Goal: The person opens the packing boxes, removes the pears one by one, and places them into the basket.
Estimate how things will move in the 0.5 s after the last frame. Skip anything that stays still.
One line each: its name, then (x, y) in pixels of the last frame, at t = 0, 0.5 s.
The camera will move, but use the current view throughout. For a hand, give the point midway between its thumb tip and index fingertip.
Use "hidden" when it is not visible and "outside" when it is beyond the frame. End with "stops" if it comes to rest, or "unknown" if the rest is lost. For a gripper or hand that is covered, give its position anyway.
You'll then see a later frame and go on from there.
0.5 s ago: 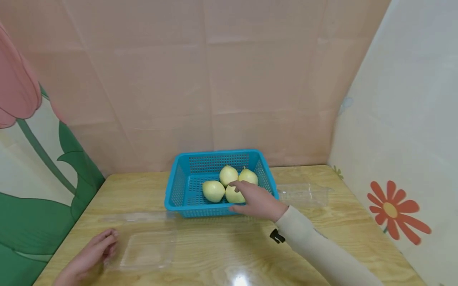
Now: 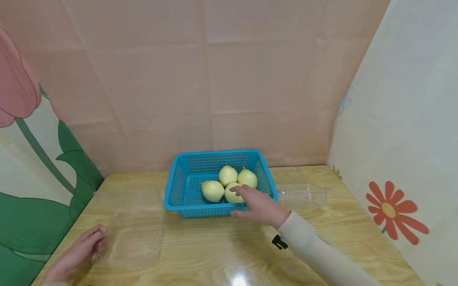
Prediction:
clear plastic clamshell box: (135, 230) (140, 218)
left hand: (114, 235) (119, 224)

